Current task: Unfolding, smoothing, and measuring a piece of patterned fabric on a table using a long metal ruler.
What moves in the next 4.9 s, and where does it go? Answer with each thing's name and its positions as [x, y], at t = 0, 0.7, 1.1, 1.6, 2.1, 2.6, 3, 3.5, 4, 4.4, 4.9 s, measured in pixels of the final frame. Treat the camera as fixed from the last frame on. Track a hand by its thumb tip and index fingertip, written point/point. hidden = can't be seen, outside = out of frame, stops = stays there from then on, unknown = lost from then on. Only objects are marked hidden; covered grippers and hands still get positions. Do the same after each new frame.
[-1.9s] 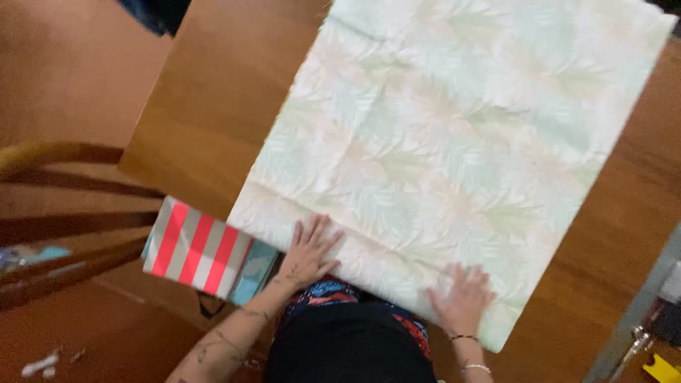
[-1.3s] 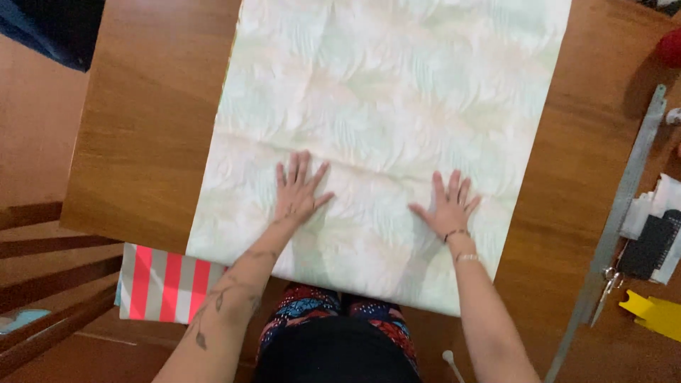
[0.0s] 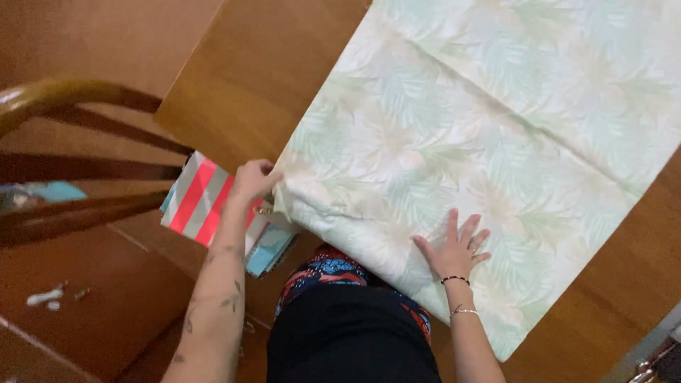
tropical leaf-print fabric: [490, 128] [483, 137] [466, 154] [453, 158] [473, 155] [432, 203] [410, 237] [390, 237] [399, 217] [404, 214] [414, 199]
left hand: [285, 173]/[277, 169] [272, 171]/[276, 181] [264, 159]/[262, 159] [275, 154]/[269, 154] [280, 165]/[266, 162] [285, 143]/[280, 141] [331, 214]/[324, 197] [357, 309]/[364, 265] [370, 287]/[363, 252] [432, 299]/[446, 276] [431, 299]/[443, 275]
right hand: [414, 236]/[455, 210] [521, 310]/[538, 326] [522, 315]/[528, 322] [521, 313]/[525, 314] [524, 303]/[532, 308] [557, 292]/[562, 293] [494, 286]/[528, 289] [459, 345]/[489, 343] [429, 305]/[462, 301] [431, 294]/[464, 293] [462, 288]/[497, 303]

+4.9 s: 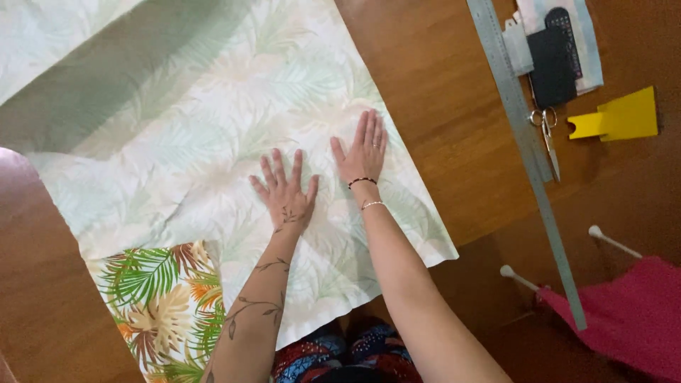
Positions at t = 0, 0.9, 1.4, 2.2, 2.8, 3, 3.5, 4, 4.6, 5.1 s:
tropical leaf-print fabric: [202, 144] [209, 142] [193, 115] [173, 92] [157, 77] [156, 79] [169, 74] [169, 74] [179, 82] [198, 87]
left hand: [317, 177]/[299, 151] [316, 178]/[296, 152] [318, 185]/[299, 155] [320, 194]/[296, 160] [314, 207]/[301, 172] [305, 205]/[302, 179] [279, 147]/[265, 119] [262, 168]/[253, 149] [173, 259]/[156, 267] [224, 257]/[178, 263]
right hand: [330, 140]/[362, 112] [428, 215]/[454, 191] [345, 143]/[370, 116] [286, 54]/[318, 23] outside outside outside [336, 95]/[350, 64] [384, 133]/[402, 133] [376, 131]/[369, 126]

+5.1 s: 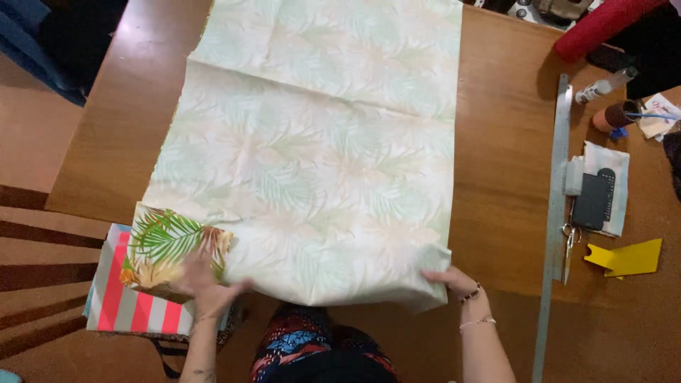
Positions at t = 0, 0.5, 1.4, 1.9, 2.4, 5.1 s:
tropical leaf-print fabric: [319, 144] [319, 150] [329, 118] [343, 76] [336, 91] outside
left hand: [246, 278]/[208, 253] [244, 294]/[267, 283] [211, 33]/[229, 33] outside [182, 64]/[157, 48] unknown
right hand: [423, 274]/[416, 263] [496, 201]/[446, 191] [437, 213]/[418, 203] [423, 190]/[433, 188] [424, 195]/[433, 195] outside

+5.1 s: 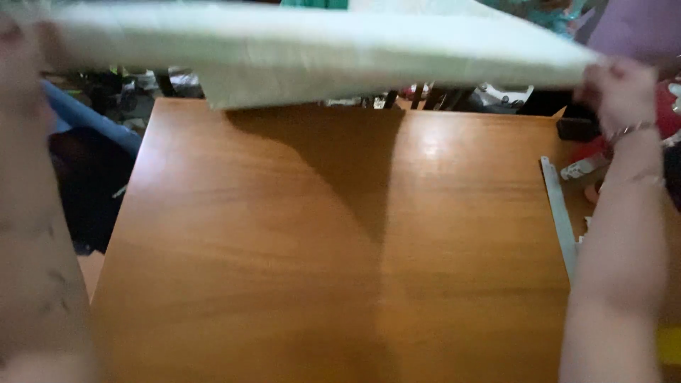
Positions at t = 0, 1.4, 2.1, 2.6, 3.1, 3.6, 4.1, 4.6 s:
tropical leaf-print fabric: [325, 48] [356, 278] [349, 266] [354, 275] [349, 274] [352, 272] [361, 279] [355, 265]
right hand: [584, 70]/[586, 72] [510, 356]/[509, 354] [505, 352]/[511, 357] [505, 358]/[507, 360] [501, 359]/[503, 356] [498, 356]/[506, 354] [430, 350]/[432, 342] [424, 340]/[428, 340]

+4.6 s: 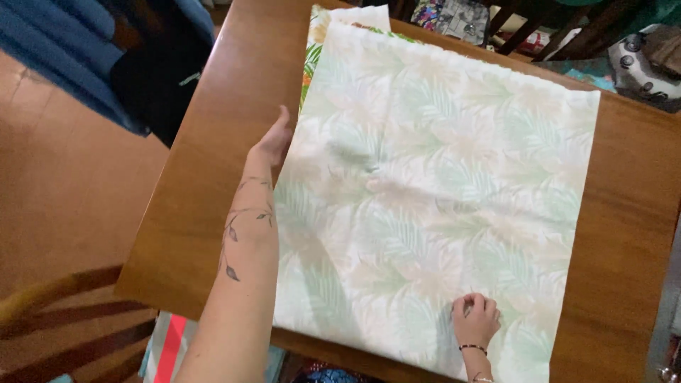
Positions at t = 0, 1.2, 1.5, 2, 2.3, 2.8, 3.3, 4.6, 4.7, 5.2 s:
tropical leaf-print fabric: [431, 197] [428, 188] [429, 197] [416, 200] [424, 206] [426, 209] [419, 216] [410, 219] [411, 217] [412, 213]
left hand: [284, 105]/[318, 136] [278, 113]/[257, 84] [246, 209]/[248, 203] [227, 295]/[238, 289] [223, 296]/[233, 297] [229, 299]/[233, 296] [229, 295]/[230, 293] [217, 295]/[218, 293] [218, 296]/[216, 293] [226, 301]/[220, 296]
right hand: [461, 303]/[464, 304] [463, 299]/[466, 301] [473, 301]/[475, 302] [539, 348]/[554, 356] [534, 369]/[544, 368] outside/[544, 380] outside/[539, 382] outside/[537, 378] outside/[534, 380] outside/[537, 382]

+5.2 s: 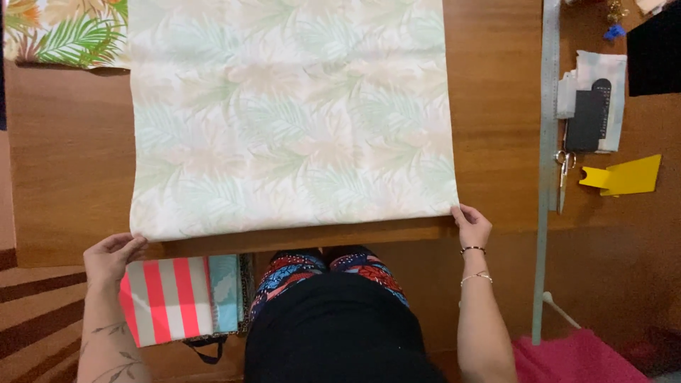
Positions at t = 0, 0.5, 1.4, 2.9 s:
tropical leaf-print fabric: [289, 90] [293, 82] [288, 68] [297, 70]
left hand: [145, 239]/[139, 237] [101, 217]/[98, 217] [119, 203]/[101, 192] [154, 228]/[160, 229]
right hand: [453, 208]/[457, 206] [500, 175]/[504, 171] [462, 183]/[472, 179] [459, 171]/[462, 171]

